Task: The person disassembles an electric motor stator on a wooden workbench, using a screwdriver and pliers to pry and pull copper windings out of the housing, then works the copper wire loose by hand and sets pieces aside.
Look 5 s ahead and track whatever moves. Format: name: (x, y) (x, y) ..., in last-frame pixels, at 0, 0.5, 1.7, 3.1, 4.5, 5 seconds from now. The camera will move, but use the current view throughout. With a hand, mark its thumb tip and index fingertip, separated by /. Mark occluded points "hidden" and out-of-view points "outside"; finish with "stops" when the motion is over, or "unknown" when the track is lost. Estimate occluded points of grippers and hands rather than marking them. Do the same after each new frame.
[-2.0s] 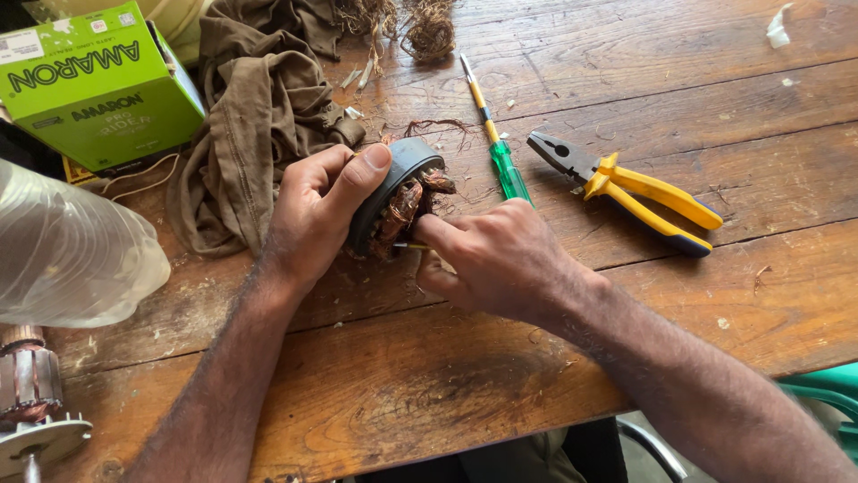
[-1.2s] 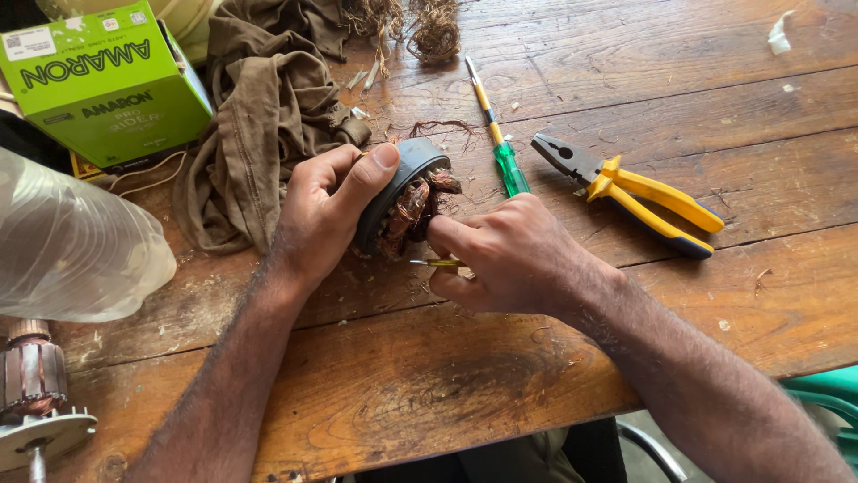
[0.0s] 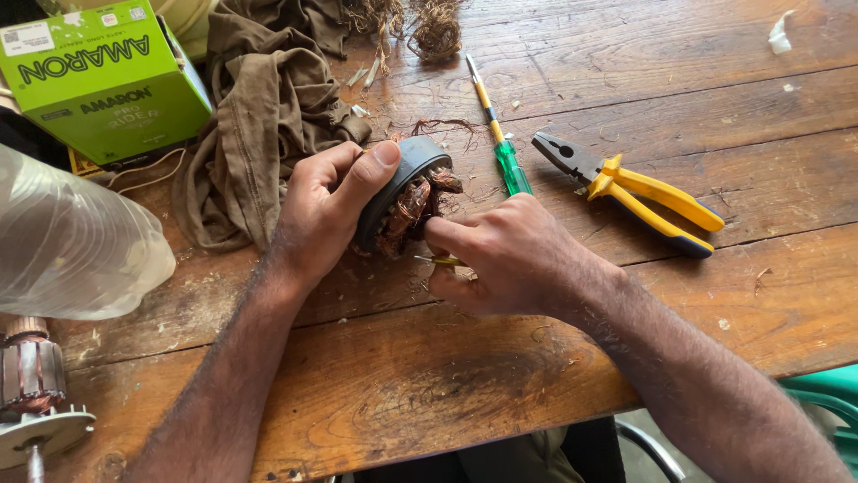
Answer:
small yellow screwdriver: (452, 262) (459, 237) (502, 177) (573, 262) stops
yellow and blue handled pliers: (621, 185) (621, 185) (621, 185) (621, 185) (519, 292) (486, 286)
left hand: (384, 153)/(381, 194) (384, 153)/(383, 193) (394, 155)/(389, 192) (407, 149)/(422, 129) (405, 135)/(409, 141) (405, 142)/(402, 146)
right hand: (438, 276)/(452, 250) (435, 242)/(434, 228) (474, 196)/(472, 187) (558, 230)/(563, 196) (559, 328)/(568, 290) (540, 325)/(541, 300)

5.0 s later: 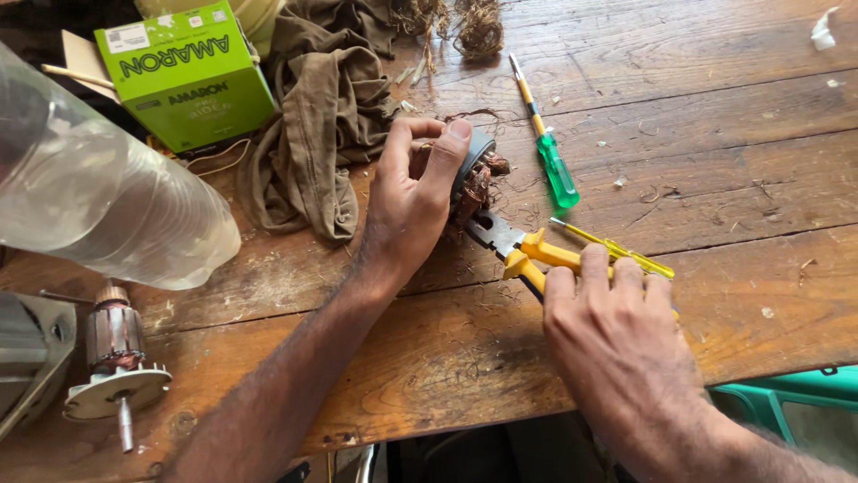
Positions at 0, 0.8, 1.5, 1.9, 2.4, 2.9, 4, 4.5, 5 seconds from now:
grey motor stator with copper windings: (465, 178) (463, 178) (459, 184) (457, 179) (462, 179) (462, 179) (449, 184) stops
yellow and blue handled pliers: (539, 260) (530, 262) (540, 269) (541, 262) (516, 252) (508, 252) (682, 234) stops
left hand: (459, 130)/(451, 137) (453, 125)/(450, 132) (446, 127)/(450, 134) (446, 128)/(450, 136) (449, 125)/(450, 132) (450, 127)/(455, 131) (435, 137)/(434, 167) (440, 136)/(432, 164) (438, 135)/(428, 173)
right hand: (580, 310)/(581, 286) (507, 295)/(532, 318) (530, 327)/(549, 292) (535, 320)/(550, 286) (498, 293)/(538, 307) (494, 294)/(537, 303) (505, 247)/(472, 232) (462, 232)/(474, 220) (453, 214)/(463, 195)

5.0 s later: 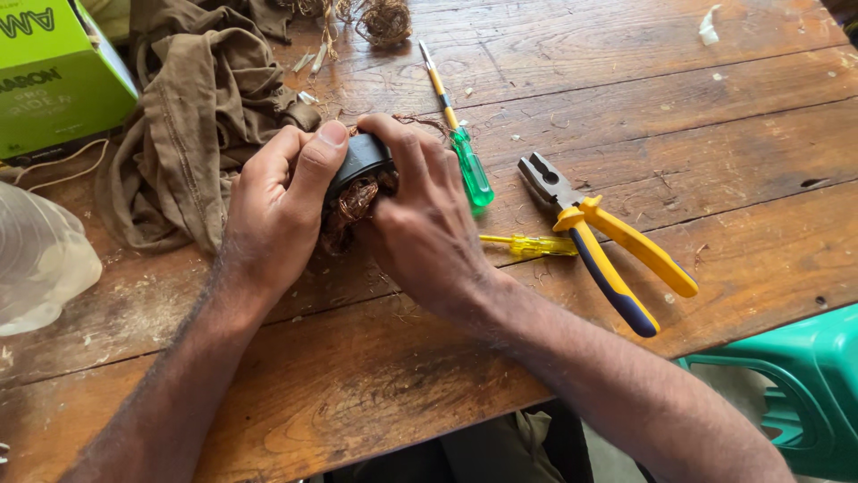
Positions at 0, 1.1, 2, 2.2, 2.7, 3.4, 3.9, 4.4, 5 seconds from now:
grey motor stator with copper windings: (353, 181) (354, 185) (348, 196) (350, 192) (352, 195) (353, 201) (359, 198) (380, 183) (387, 180)
left hand: (332, 133)/(331, 174) (332, 136)/(324, 181) (286, 120)/(311, 157) (302, 169)/(320, 153) (296, 212)/(316, 154) (306, 209)/(322, 148) (335, 218)/(331, 135) (373, 200)/(343, 126) (340, 192)/(352, 112)
right hand: (362, 218)/(372, 198) (356, 214)/(372, 194) (364, 221)/(384, 209) (367, 227)/(373, 202) (369, 222)/(369, 200) (368, 219)/(373, 200) (388, 199)/(375, 189) (344, 228)/(405, 111) (368, 201)/(384, 113)

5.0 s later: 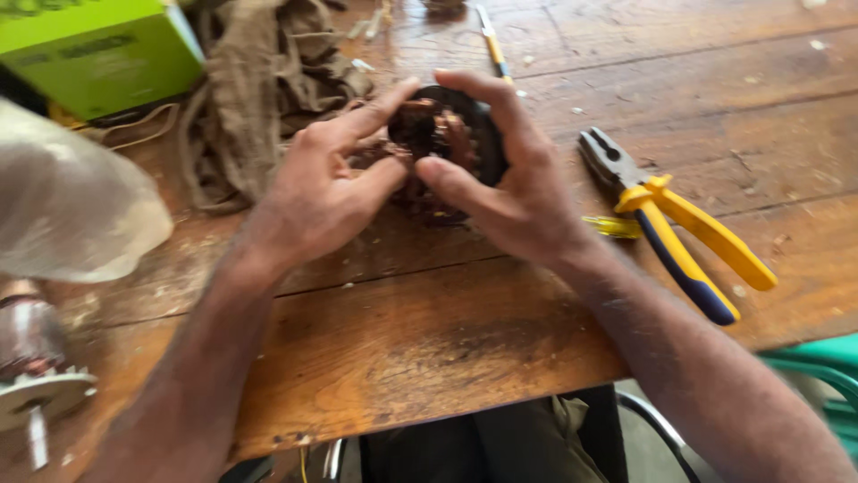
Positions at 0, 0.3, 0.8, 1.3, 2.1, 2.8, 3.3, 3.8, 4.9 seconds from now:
grey motor stator with copper windings: (442, 150) (473, 144) (480, 134) (456, 164) (465, 149) (493, 167) (486, 167) (466, 155) (452, 126)
green handled screwdriver: (504, 75) (504, 75) (482, 45) (511, 95) stops
left hand: (394, 161)/(409, 78) (407, 165)/(428, 85) (452, 221)/(451, 168) (456, 246)/(459, 180) (477, 224)/(450, 166) (471, 189)/(468, 184) (472, 200)/(453, 183) (460, 223)/(415, 140) (406, 166)/(387, 77)
right hand: (423, 170)/(444, 78) (477, 168)/(477, 75) (490, 160)/(482, 64) (461, 195)/(431, 112) (468, 181)/(460, 67) (506, 220)/(477, 108) (506, 221)/(471, 106) (485, 219)/(473, 172) (465, 215)/(461, 171)

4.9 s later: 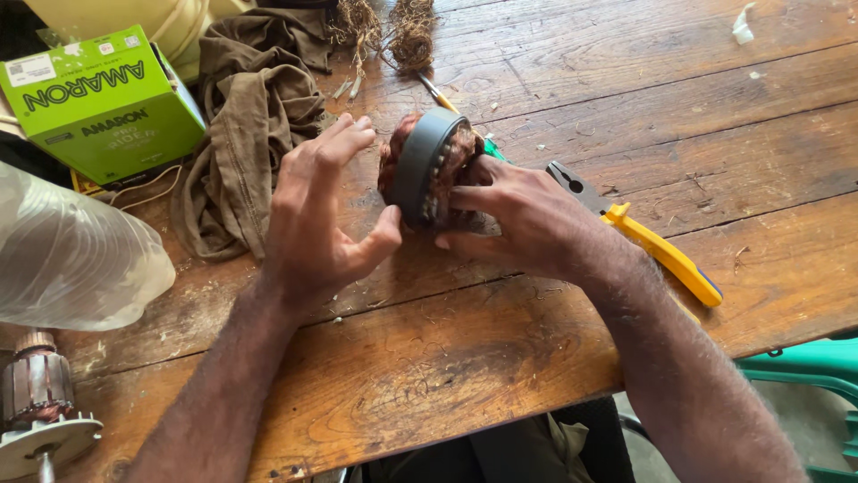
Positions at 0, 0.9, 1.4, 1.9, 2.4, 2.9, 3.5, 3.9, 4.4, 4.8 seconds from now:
grey motor stator with copper windings: (428, 169) (395, 194) (393, 195) (400, 194) (398, 202) (395, 205) (402, 202) stops
small yellow screwdriver: (555, 250) (555, 250) (555, 250) (555, 250) (555, 250) (546, 250) (443, 274) (449, 269) (452, 261) (442, 276)
left hand: (388, 208)/(365, 133) (409, 219)/(388, 138) (404, 220)/(387, 136) (378, 215)/(392, 152) (439, 257)/(404, 156) (428, 269)/(406, 152) (434, 265)/(409, 152) (433, 259)/(409, 154) (437, 256)/(411, 153) (428, 253)/(410, 152)
right hand: (446, 248)/(439, 208) (425, 232)/(414, 208) (419, 238)/(418, 215) (420, 244)/(419, 228) (502, 252)/(507, 228) (544, 266)/(554, 241) (463, 284)/(445, 244) (463, 275)/(454, 240) (448, 267)/(443, 233) (446, 284)/(434, 245)

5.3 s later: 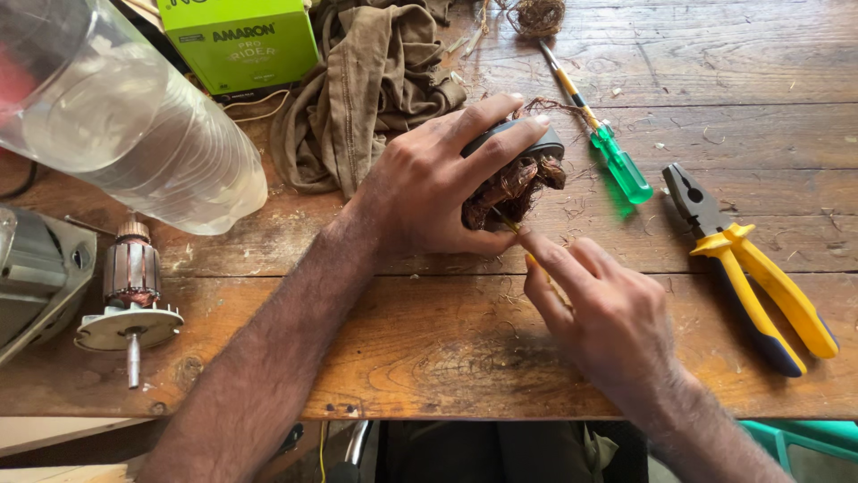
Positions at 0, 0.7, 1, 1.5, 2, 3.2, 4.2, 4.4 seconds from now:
small yellow screwdriver: (536, 264) (540, 252) (552, 259) (555, 257) (557, 255) (606, 250) (531, 241) (533, 234)
left hand: (523, 228)/(540, 120) (521, 236)/(536, 114) (513, 240)/(535, 117) (508, 236)/(535, 122) (512, 223)/(532, 119) (509, 222)/(540, 122) (480, 135)/(478, 156) (486, 135)/(493, 153)
right hand: (530, 271)/(526, 230) (529, 258)/(532, 214) (531, 269)/(535, 227) (529, 262)/(533, 228) (536, 256)/(536, 227) (581, 239)/(590, 217) (521, 245)/(529, 227) (510, 226)/(521, 219)

